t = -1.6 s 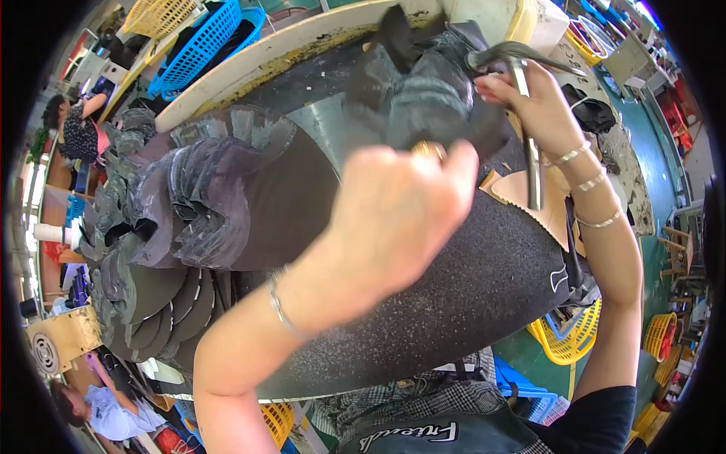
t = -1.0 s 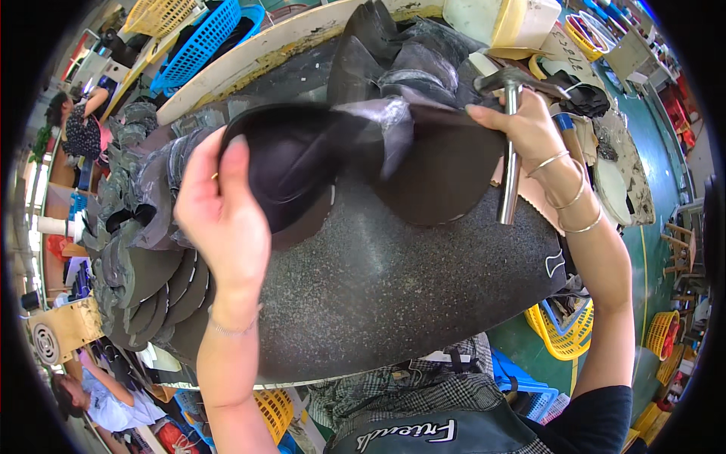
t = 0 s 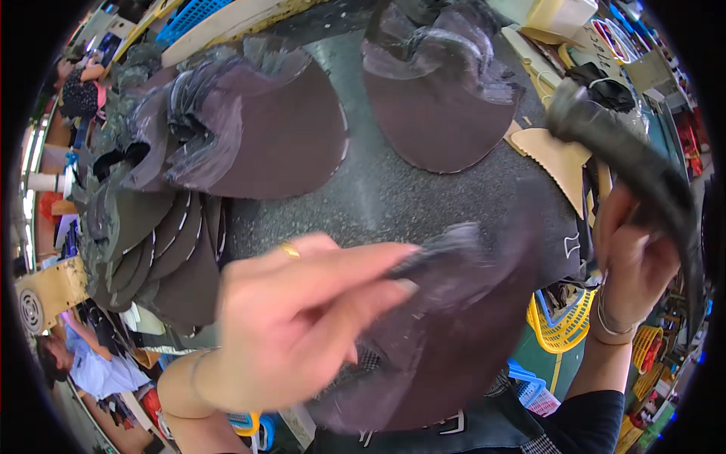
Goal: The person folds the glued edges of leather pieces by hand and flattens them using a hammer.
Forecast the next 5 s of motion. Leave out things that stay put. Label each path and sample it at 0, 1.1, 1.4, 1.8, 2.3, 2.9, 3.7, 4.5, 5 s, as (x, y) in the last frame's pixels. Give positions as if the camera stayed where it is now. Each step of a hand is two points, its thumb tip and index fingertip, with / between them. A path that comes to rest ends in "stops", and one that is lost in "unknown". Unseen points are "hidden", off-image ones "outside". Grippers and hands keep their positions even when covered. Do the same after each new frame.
metal hammer: (630, 165) (466, 323) (448, 314) (450, 309) (441, 307) (433, 313) (406, 332) (403, 318) (393, 328)
brown leather piece with glued edge: (442, 329) (396, 344) (395, 344) (395, 343) (397, 344) (402, 346) (401, 351) (416, 341) (422, 342)
left hand: (382, 292)/(399, 257) (356, 292)/(360, 281) (355, 296)/(361, 287) (351, 301)/(364, 286) (349, 305)/(357, 288) (336, 317)/(349, 297) (335, 333)/(338, 317) (339, 340)/(338, 330) (358, 343)/(341, 333)
right hand: (589, 239)/(604, 178) (455, 321)/(462, 302) (443, 306)/(456, 293) (435, 308)/(452, 289) (430, 298)/(445, 284) (411, 305)/(432, 287) (409, 310)/(415, 302) (401, 316)/(400, 303) (386, 325)/(394, 311)

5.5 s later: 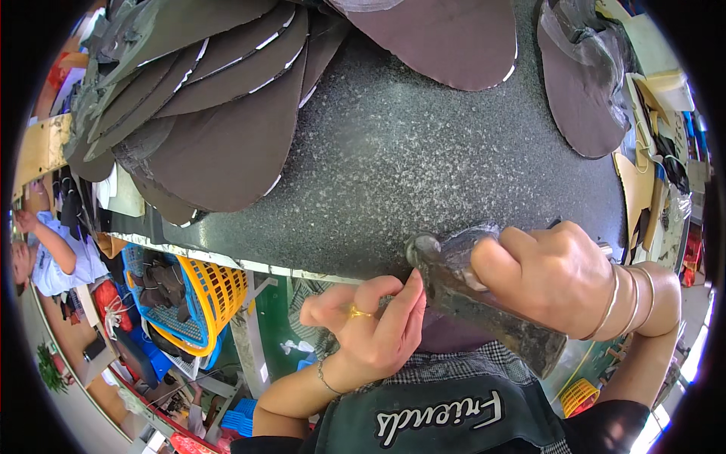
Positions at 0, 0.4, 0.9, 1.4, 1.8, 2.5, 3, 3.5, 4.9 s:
metal hammer: (482, 304) (575, 246) (673, 206) (637, 45) (619, 25) (523, 314) (549, 308) (545, 293) (531, 285)
brown leather piece with glued edge: (459, 312) (463, 292) (418, 21) (441, 57) stops
brown leather piece with glued edge: (583, 91) (583, 91) (583, 91) (575, 100) (643, 223) (460, 286) (470, 284) (463, 288) (450, 297)
stack of brown leather pieces: (583, 66) (583, 66) (583, 66) (606, 59) (583, 54) (603, 76) stops
left hand: (407, 298)/(414, 283) (416, 287)/(408, 253) outside (580, 27)/(573, 23) (662, 179)/(661, 172) (472, 238)/(488, 205) (464, 234)/(486, 229) (451, 235)/(477, 223) (439, 250)/(458, 230)
right hand: (495, 278)/(504, 264) (550, 246)/(559, 238) (642, 216)/(651, 207) (617, 58)/(614, 44) (619, 40)/(628, 35) (531, 298)/(549, 298) (541, 301)/(560, 292) (535, 283)/(561, 271) (530, 259)/(555, 251)

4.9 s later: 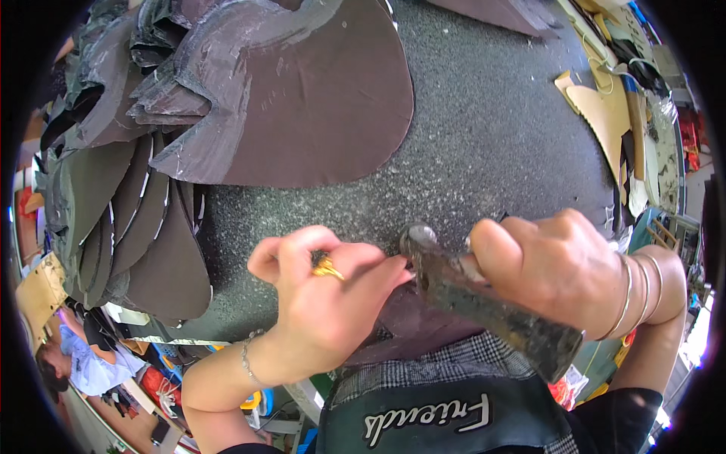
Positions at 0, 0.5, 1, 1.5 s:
metal hammer: (485, 302) (500, 297) (469, 324) (525, 248)
brown leather piece with glued edge: (417, 320) (428, 318) (417, 321) (435, 300)
left hand: (382, 287)/(390, 266) (371, 298)/(383, 276) (359, 301)/(373, 291) (369, 269)/(378, 249)
right hand: (481, 270)/(506, 257) (483, 272)/(505, 261) (479, 289)/(492, 278) (512, 272)/(494, 237)

